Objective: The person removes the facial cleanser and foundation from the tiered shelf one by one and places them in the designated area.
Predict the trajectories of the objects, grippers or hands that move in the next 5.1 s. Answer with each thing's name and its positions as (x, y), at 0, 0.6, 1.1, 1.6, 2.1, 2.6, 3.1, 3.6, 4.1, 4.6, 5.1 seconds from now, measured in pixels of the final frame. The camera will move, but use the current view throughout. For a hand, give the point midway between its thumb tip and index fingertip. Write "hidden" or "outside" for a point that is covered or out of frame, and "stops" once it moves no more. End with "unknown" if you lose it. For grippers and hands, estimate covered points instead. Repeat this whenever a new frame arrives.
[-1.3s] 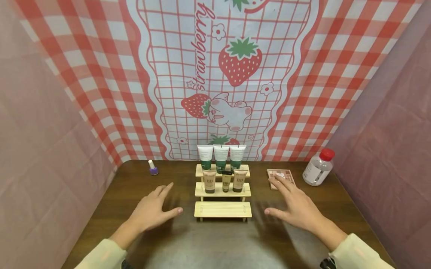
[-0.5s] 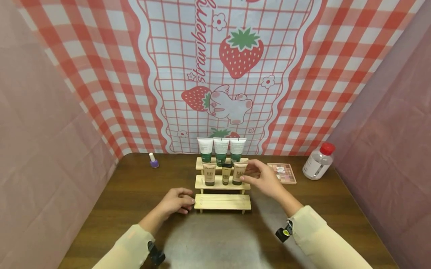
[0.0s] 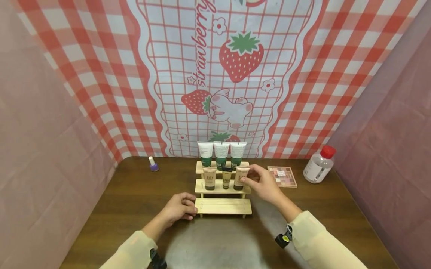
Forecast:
beige BB cream tube with black cap: (240, 178) (277, 185) (293, 200) (295, 208) (295, 207) (295, 207) (289, 204) stops
right hand: (242, 176) (278, 180) (293, 194) (294, 200) (294, 201) (296, 199) (266, 178) (236, 174) (229, 173) stops

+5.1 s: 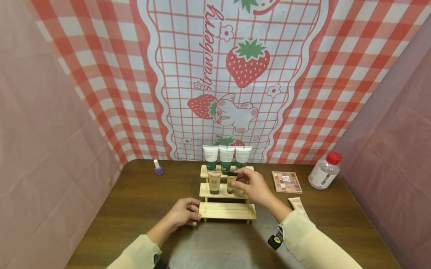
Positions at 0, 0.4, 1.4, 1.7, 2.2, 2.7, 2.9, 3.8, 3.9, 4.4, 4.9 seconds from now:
small gold and black foundation tube: (231, 183) (236, 182) (281, 201) (280, 208) (279, 208) (279, 209) (278, 209) (279, 202) stops
right hand: (232, 180) (238, 179) (280, 195) (278, 202) (278, 201) (278, 202) (278, 200) (231, 184) (227, 183) (218, 180) (216, 182)

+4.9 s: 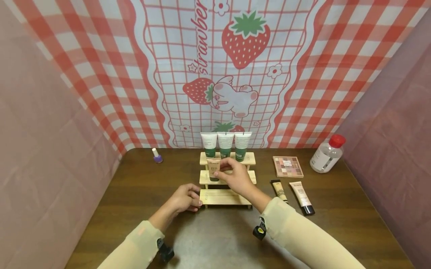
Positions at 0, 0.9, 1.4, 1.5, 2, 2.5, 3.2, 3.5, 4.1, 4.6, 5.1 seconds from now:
beige BB cream tube with black cap: (213, 170) (220, 166) (256, 162) (266, 162) (300, 173) (314, 182) (321, 194) stops
right hand: (216, 169) (222, 166) (257, 160) (266, 161) (300, 171) (314, 180) (322, 190) (327, 191) (328, 192) (318, 177) (271, 151)

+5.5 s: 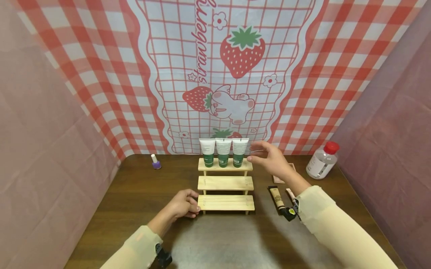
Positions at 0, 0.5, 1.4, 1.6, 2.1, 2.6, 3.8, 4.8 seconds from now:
white and green facial cleanser tube: (239, 152) (239, 152) (243, 152) (248, 154) (270, 181) (277, 217) (276, 235) (276, 236)
right hand: (248, 151) (241, 152) (243, 152) (249, 154) (271, 180) (278, 212) (277, 230) (246, 159)

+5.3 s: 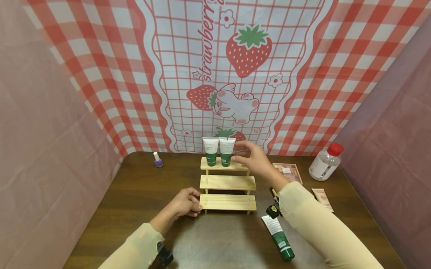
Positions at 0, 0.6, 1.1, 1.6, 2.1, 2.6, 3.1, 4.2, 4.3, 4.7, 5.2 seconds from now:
white and green facial cleanser tube: (226, 151) (227, 151) (229, 152) (248, 161) (285, 196) (303, 228) (305, 240) stops
right hand: (232, 151) (228, 152) (230, 152) (250, 162) (287, 194) (306, 223) (307, 236) (308, 229) (307, 221) (275, 176) (230, 149)

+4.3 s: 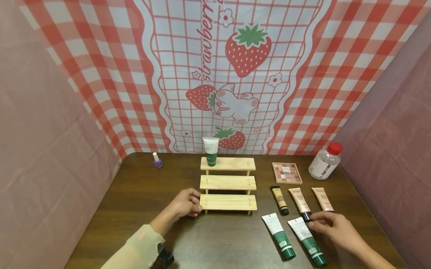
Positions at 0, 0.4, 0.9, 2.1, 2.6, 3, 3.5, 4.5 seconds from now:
white and green facial cleanser tube: (211, 151) (211, 151) (211, 151) (211, 151) (213, 150) (229, 144) (270, 158) (327, 224)
right hand: (307, 220) (275, 176) (230, 149) (213, 152) (214, 150) (231, 143) (272, 159) (330, 220)

